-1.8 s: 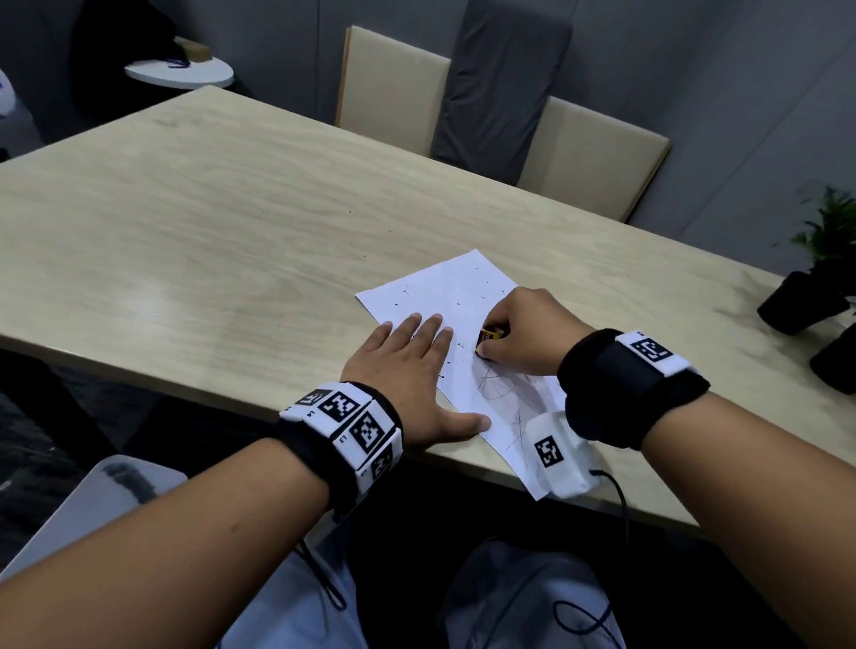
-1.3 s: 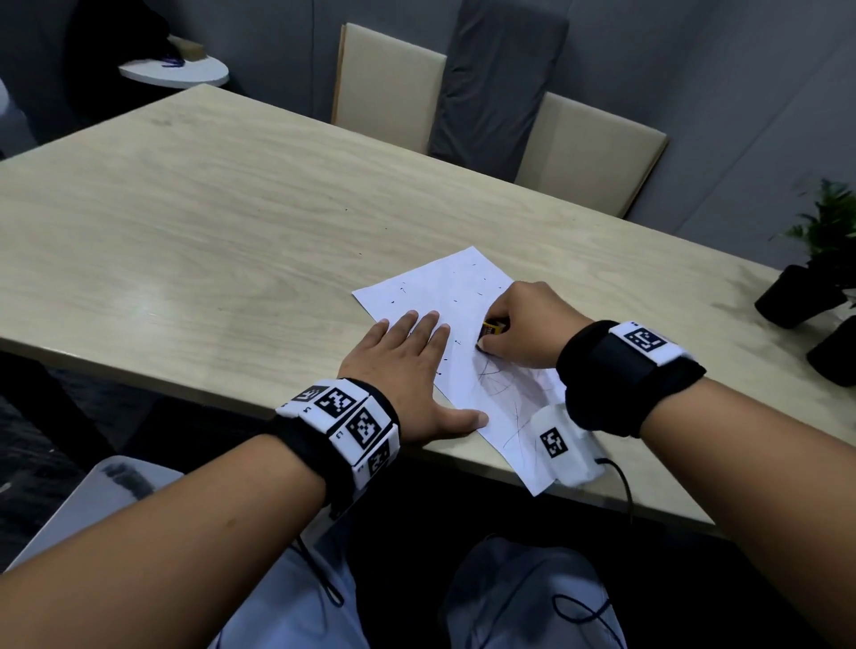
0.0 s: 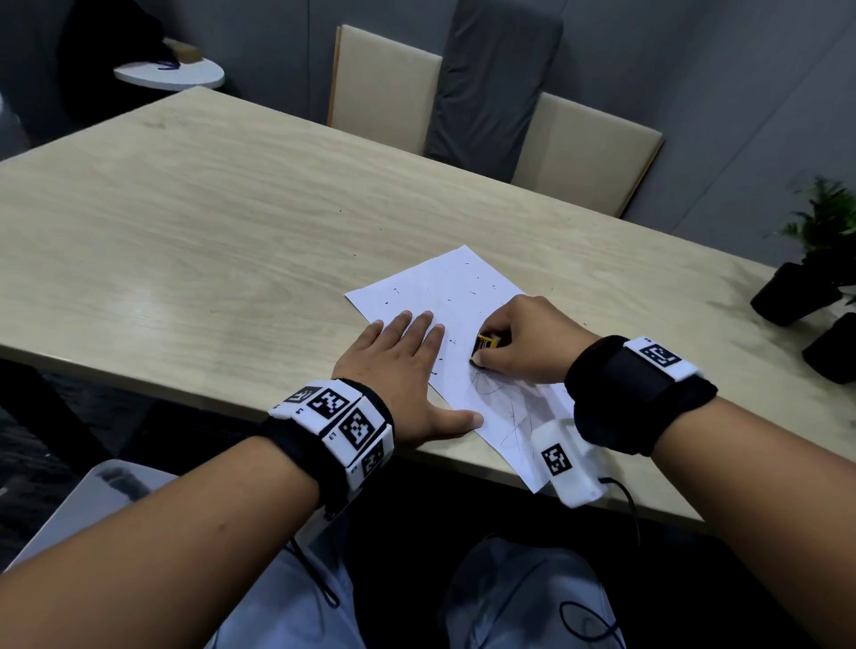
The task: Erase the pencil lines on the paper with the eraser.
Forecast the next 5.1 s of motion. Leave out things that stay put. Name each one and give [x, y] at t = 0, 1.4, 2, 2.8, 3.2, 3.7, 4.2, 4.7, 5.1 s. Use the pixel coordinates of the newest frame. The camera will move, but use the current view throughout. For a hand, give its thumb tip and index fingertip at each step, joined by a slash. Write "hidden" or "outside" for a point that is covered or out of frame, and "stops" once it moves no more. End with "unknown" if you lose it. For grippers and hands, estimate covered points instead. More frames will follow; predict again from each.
left hand: [480, 411]/[441, 317] [480, 412]/[459, 325] stops
right hand: [489, 348]/[496, 349] [488, 344]/[495, 346] [493, 340]/[498, 343] [487, 350]/[489, 353] [486, 354]/[493, 357] [488, 362]/[499, 366] [485, 352]/[503, 359] [483, 357]/[503, 364] [483, 363]/[503, 368]

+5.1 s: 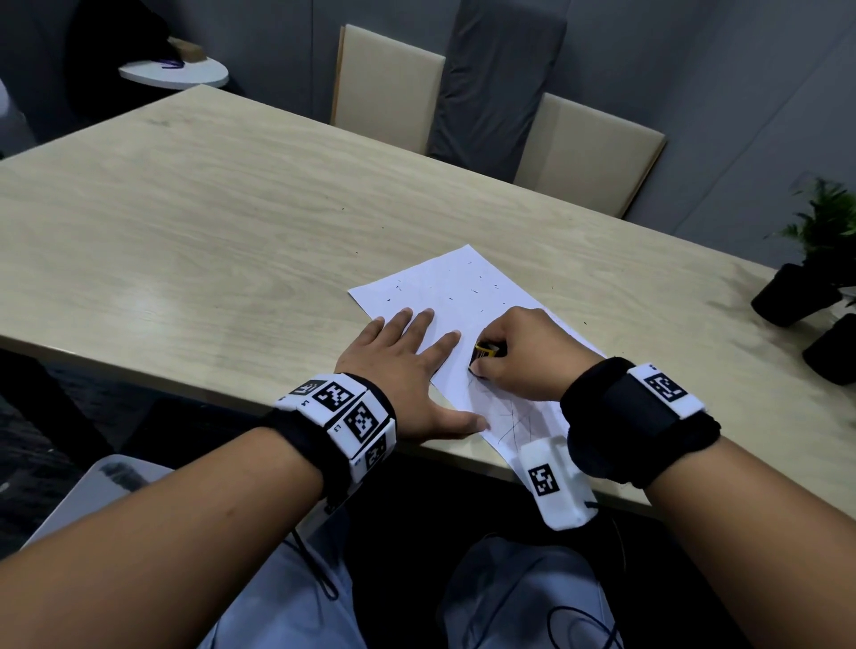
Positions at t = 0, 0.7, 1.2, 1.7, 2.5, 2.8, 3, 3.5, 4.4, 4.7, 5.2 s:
black eraser with yellow-marked sleeve: [487, 352] [482, 348] [480, 365] [485, 352] [478, 363] [477, 384] [475, 382] [489, 361] [523, 324] [502, 350] [508, 345]
left hand: [488, 417]/[460, 323] [487, 418]/[460, 324] [489, 423]/[460, 323] [489, 420]/[460, 323] [487, 422]/[460, 323] [485, 422]/[461, 322] [489, 424]/[460, 323] [487, 422]/[466, 327] [509, 400]/[481, 304] [506, 413]/[478, 326] [506, 413]/[479, 327]
right hand: [484, 361]/[503, 366] [480, 357]/[497, 363] [475, 374]/[492, 379] [480, 363]/[498, 369] [471, 379]/[482, 382] [473, 402]/[470, 406] [471, 399]/[464, 403] [483, 379]/[476, 381] [513, 337]/[523, 337] [499, 360]/[505, 362] [501, 355]/[505, 357]

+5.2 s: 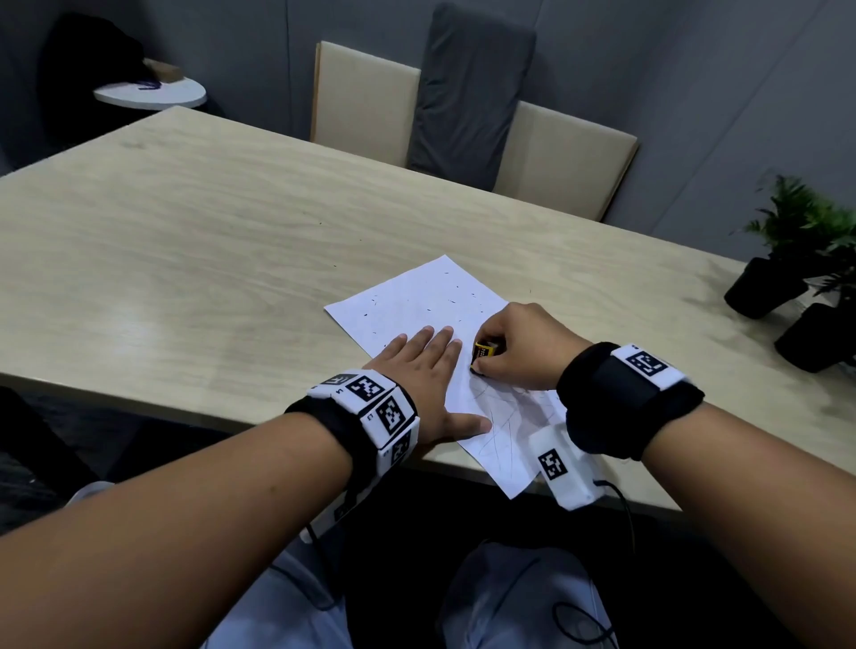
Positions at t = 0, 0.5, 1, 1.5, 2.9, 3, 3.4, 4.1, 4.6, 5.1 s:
black eraser with yellow-marked sleeve: [486, 351] [478, 362] [497, 343] [501, 334] [501, 324] [504, 326] [513, 344] [517, 364] stops
right hand: [480, 360]/[484, 362] [473, 372]/[478, 373] [488, 355]/[488, 357] [489, 352]/[490, 354] [498, 335]/[499, 338] [500, 338]/[500, 339] [509, 361]/[511, 361] [512, 377]/[512, 378] stops

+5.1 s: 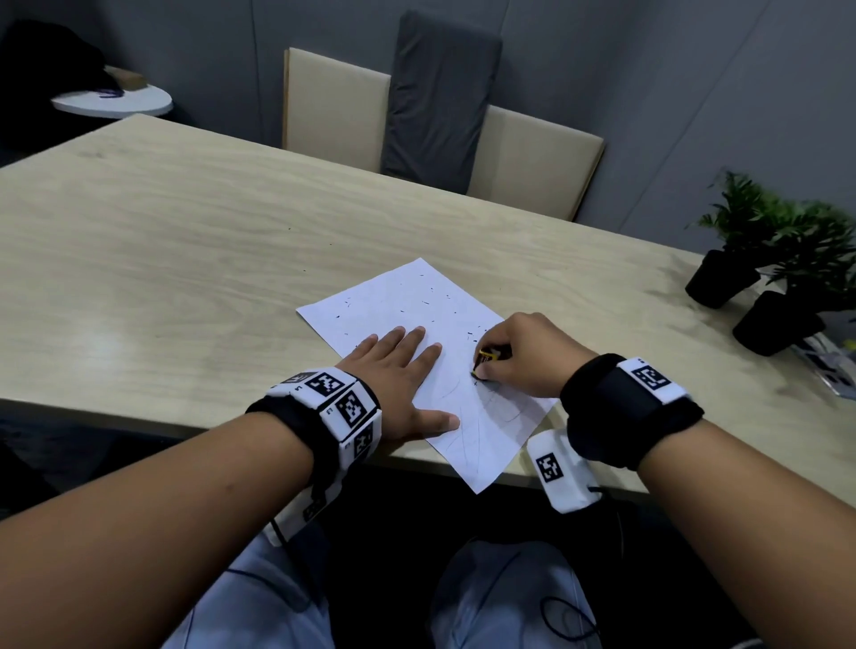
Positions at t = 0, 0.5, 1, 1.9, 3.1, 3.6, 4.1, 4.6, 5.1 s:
black eraser with yellow-marked sleeve: [490, 356] [507, 370] [465, 381] [489, 363] [499, 362] [489, 375] [512, 370] [492, 363] [488, 383]
white paper sheet with pencil lines: [427, 360] [426, 367] [416, 375] stops
right hand: [483, 370]/[478, 372] [500, 379]/[512, 384] [463, 389]/[473, 391] [484, 371]/[486, 376] [491, 371]/[502, 379] [491, 379]/[506, 389] [509, 376]/[519, 385] [480, 377]/[489, 382] [484, 390]/[492, 395]

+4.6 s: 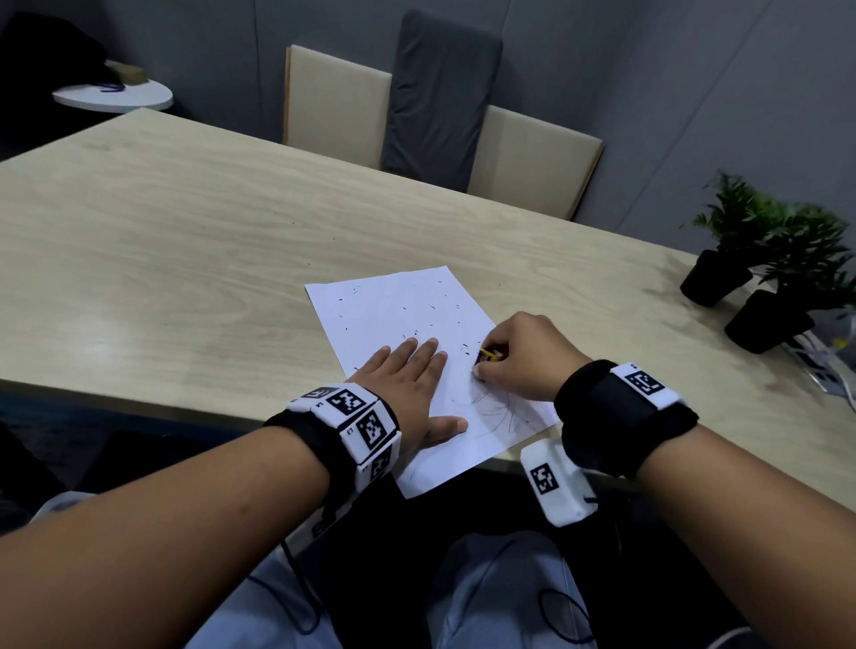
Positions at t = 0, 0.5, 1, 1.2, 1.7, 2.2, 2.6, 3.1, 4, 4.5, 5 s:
black eraser with yellow-marked sleeve: [491, 355] [487, 374] [500, 373] [477, 378] [491, 379] [493, 376] [489, 374] [483, 380] [483, 389] [489, 388] [501, 376]
left hand: [463, 416]/[442, 344] [463, 416]/[442, 346] [463, 416]/[442, 346] [464, 417]/[442, 345] [463, 415]/[442, 346] [463, 416]/[442, 345] [464, 416]/[443, 345] [463, 416]/[441, 345] [477, 413]/[463, 355] [478, 417]/[465, 355] [481, 420]/[469, 356]
right hand: [479, 368]/[488, 373] [483, 380]/[491, 386] [497, 378]/[507, 385] [477, 385]/[496, 394] [482, 385]/[500, 394] [483, 382]/[493, 389] [479, 383]/[489, 389] [479, 389]/[483, 393] [483, 400]/[502, 417] [478, 392]/[480, 399] [490, 376]/[493, 381]

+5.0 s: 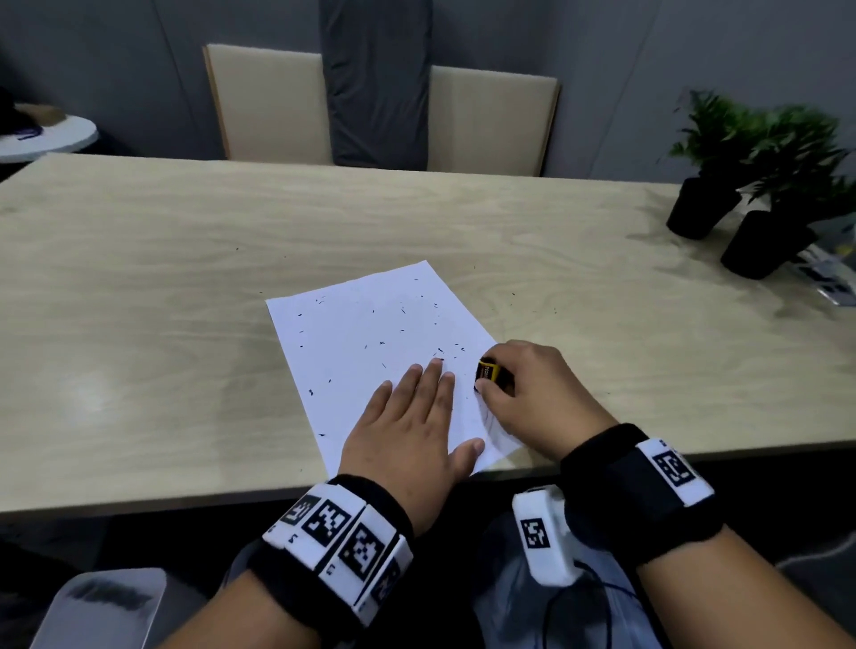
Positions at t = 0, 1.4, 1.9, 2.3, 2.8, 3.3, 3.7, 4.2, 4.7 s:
black eraser with yellow-marked sleeve: [492, 373] [510, 388] [510, 393] [502, 386] [498, 381] [511, 394] [519, 401] [528, 384] [516, 413]
left hand: [476, 438]/[453, 360] [475, 431]/[447, 363] [475, 431]/[449, 363] [473, 432]/[448, 363] [481, 433]/[449, 364] [475, 431]/[447, 363] [474, 431]/[446, 363] [467, 423]/[447, 361] [465, 422]/[447, 361]
right hand: [481, 377]/[485, 380] [493, 398]/[491, 402] [495, 404]/[496, 410] [489, 396]/[489, 401] [488, 391]/[485, 393] [503, 407]/[498, 407] [511, 414]/[506, 416] [512, 396]/[513, 402] [503, 417]/[520, 429]

